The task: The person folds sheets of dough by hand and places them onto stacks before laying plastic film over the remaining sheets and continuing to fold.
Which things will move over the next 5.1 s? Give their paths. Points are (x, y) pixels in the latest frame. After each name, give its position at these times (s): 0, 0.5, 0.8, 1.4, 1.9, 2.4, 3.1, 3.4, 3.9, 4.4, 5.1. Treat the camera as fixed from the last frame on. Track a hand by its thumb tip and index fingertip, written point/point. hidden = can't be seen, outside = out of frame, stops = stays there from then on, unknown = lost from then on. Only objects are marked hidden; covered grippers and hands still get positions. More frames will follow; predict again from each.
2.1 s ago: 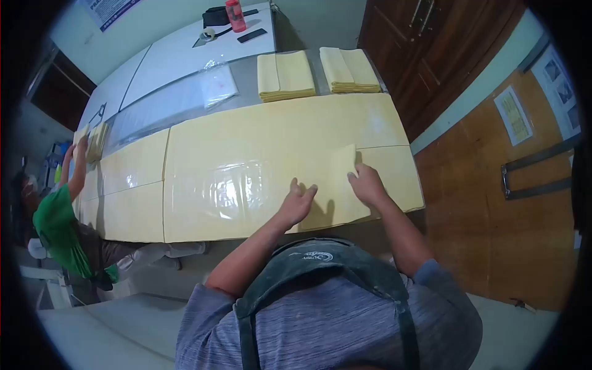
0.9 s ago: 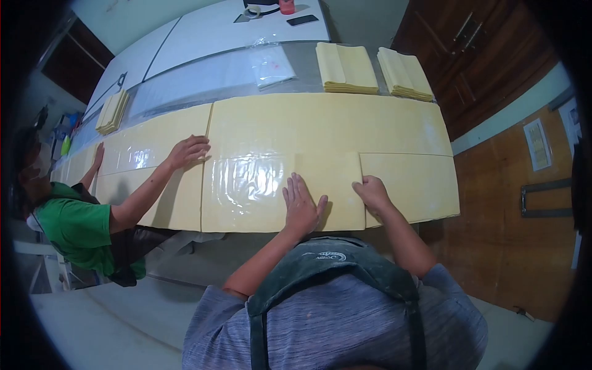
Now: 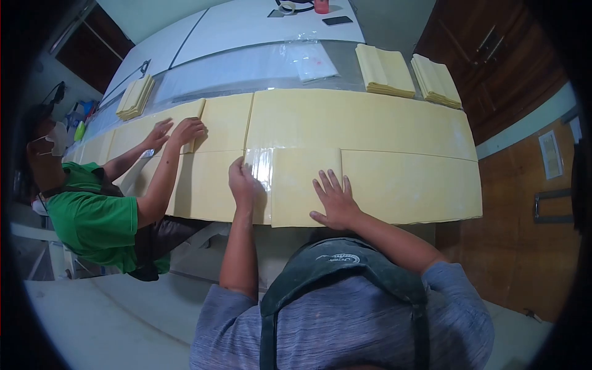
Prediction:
yellow dough sheet: (303, 188) (300, 186) (298, 187) (298, 187) (307, 186) (322, 186) (442, 74) (436, 79) stops
yellow dough sheet: (367, 121) (367, 121) (367, 121) (367, 121) (367, 121) (367, 121) (367, 121) (367, 121) (367, 121) (382, 132) (388, 137)
left hand: (246, 169)/(238, 159) (252, 154)/(237, 146) (250, 160)/(242, 158) (296, 183)/(290, 157) (259, 171)/(267, 159) (304, 176)/(297, 176) (437, 60)/(433, 63) (431, 69)/(421, 70) (429, 95)/(424, 84) (403, 114)/(397, 106) (404, 107)/(402, 115)

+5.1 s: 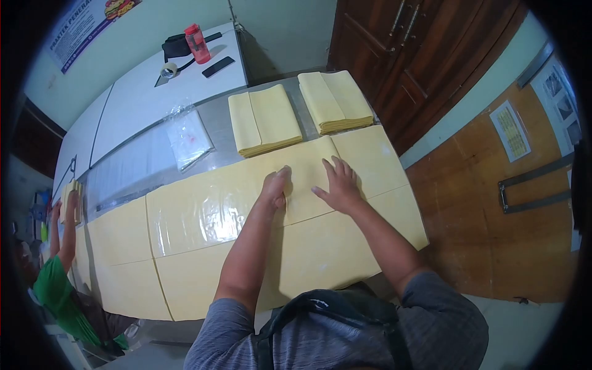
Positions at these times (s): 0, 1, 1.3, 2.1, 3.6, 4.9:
yellow dough sheet: (298, 183) (293, 184) (293, 183) (248, 199) (193, 213) (195, 212)
left hand: (286, 165)/(290, 170) (260, 174)/(248, 173) (290, 179)/(271, 175) (198, 198)/(200, 191) (158, 197)/(155, 190) (152, 208)/(165, 203)
right hand: (313, 190)/(327, 160) (326, 160)/(344, 142) (333, 168)/(337, 169) (253, 212)/(260, 182) (195, 253)/(186, 226) (203, 189)/(203, 191)

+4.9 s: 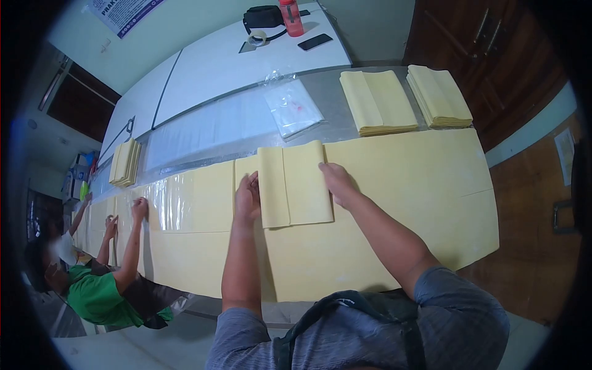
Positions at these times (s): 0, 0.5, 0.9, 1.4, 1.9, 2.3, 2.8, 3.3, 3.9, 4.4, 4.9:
yellow dough sheet: (294, 185) (351, 156) (380, 99) stops
clear plastic film: hidden hidden hidden hidden (206, 117) (280, 161) (332, 230) (366, 240) (352, 252) (377, 254) (382, 257)
left hand: (245, 175)/(262, 171) (319, 135)/(322, 139) (363, 86)/(356, 94) (256, 119)/(249, 116) (210, 96)/(210, 101) (391, 135)/(343, 100) unknown
right hand: (322, 160)/(315, 162) (372, 126)/(374, 128) (397, 86)/(399, 93) (445, 145)/(445, 137) (426, 189)/(425, 182) (340, 195)/(369, 111) (458, 198)/(458, 198) (482, 216)/(483, 216) (424, 244)/(436, 218) (372, 279)/(370, 271) (389, 262)/(387, 263)

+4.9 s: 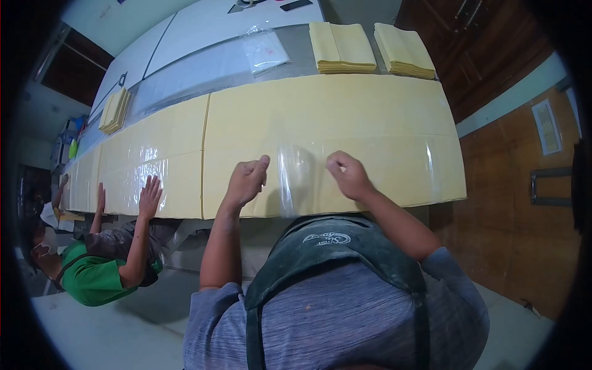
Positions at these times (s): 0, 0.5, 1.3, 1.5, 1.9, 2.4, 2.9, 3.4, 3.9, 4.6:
clear plastic film: hidden hidden hidden hidden (385, 162) (461, 184) (513, 128) (416, 67) (332, 106) (314, 103)
left hand: (266, 157)/(262, 182) (217, 180)/(210, 190) (261, 176)/(235, 162) (260, 175)/(235, 160) (261, 175)/(237, 159) (264, 170)/(243, 151) (504, 120)/(512, 110) outside (211, 106)/(211, 115) (248, 105)/(233, 93)
right hand: (329, 163)/(329, 166) (421, 166)/(422, 169) (407, 160)/(411, 152) (411, 162)/(417, 153) (416, 160)/(419, 157) (519, 153)/(518, 154) (456, 146)/(504, 132) (494, 147)/(493, 147) (439, 91)/(441, 96) (389, 95)/(402, 76)

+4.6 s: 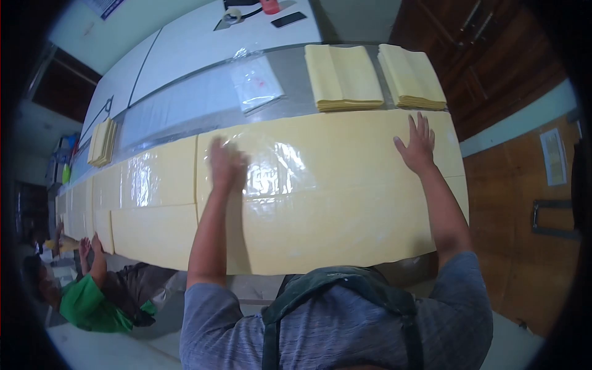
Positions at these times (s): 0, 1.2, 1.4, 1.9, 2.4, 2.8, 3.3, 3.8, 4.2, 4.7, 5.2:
yellow dough sheet: (328, 230) (328, 230) (328, 230) (348, 209) (379, 204) (362, 204) (360, 203) (357, 207) (364, 205) (315, 210) (318, 210)
clear plastic film: (314, 154) (329, 156) (324, 142) stops
left hand: (240, 154)/(222, 140) (238, 157)/(219, 138) (259, 184)/(236, 163) (381, 223)/(375, 203) (381, 218)/(400, 220) (374, 217)/(374, 219) (389, 235)/(378, 206) (380, 222)/(358, 204) (383, 233)/(361, 219) (317, 238)/(324, 217) (320, 251)/(296, 229)
right hand: (398, 139)/(413, 116) (430, 143)/(449, 128) (454, 194)/(474, 186) (461, 200)/(465, 198) (430, 233)/(433, 232) (401, 249)/(417, 215) (397, 214)/(416, 182) (408, 235)/(431, 208) (419, 219)/(419, 216) (342, 256)/(353, 228) (339, 254)/(348, 223)

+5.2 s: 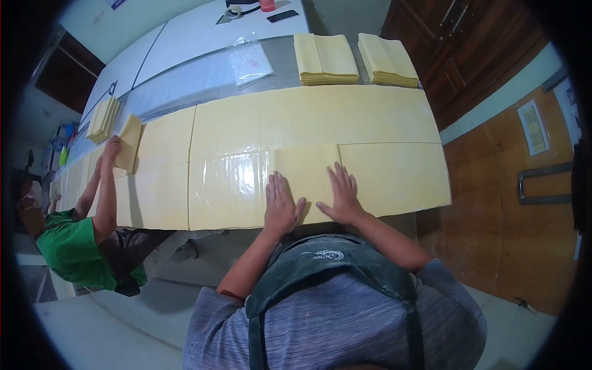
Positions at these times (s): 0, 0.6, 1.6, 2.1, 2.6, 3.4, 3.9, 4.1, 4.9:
yellow dough sheet: (303, 185) (286, 181) (242, 190) (245, 190) (237, 191) (244, 191) (364, 111) (394, 59) (389, 55)
clear plastic film: (233, 189) (233, 189) (233, 189) (220, 189) hidden hidden hidden hidden hidden
left hand: (300, 196)/(278, 175) (278, 173)/(274, 164) (199, 169)/(187, 155) (196, 179)/(193, 178) (229, 191)/(224, 173) (218, 181)/(219, 185) (346, 96)/(341, 99) (377, 45)/(374, 49) (381, 106)/(375, 95)
right hand: (319, 203)/(327, 172) (267, 170)/(278, 163) (242, 217)/(244, 185) unknown

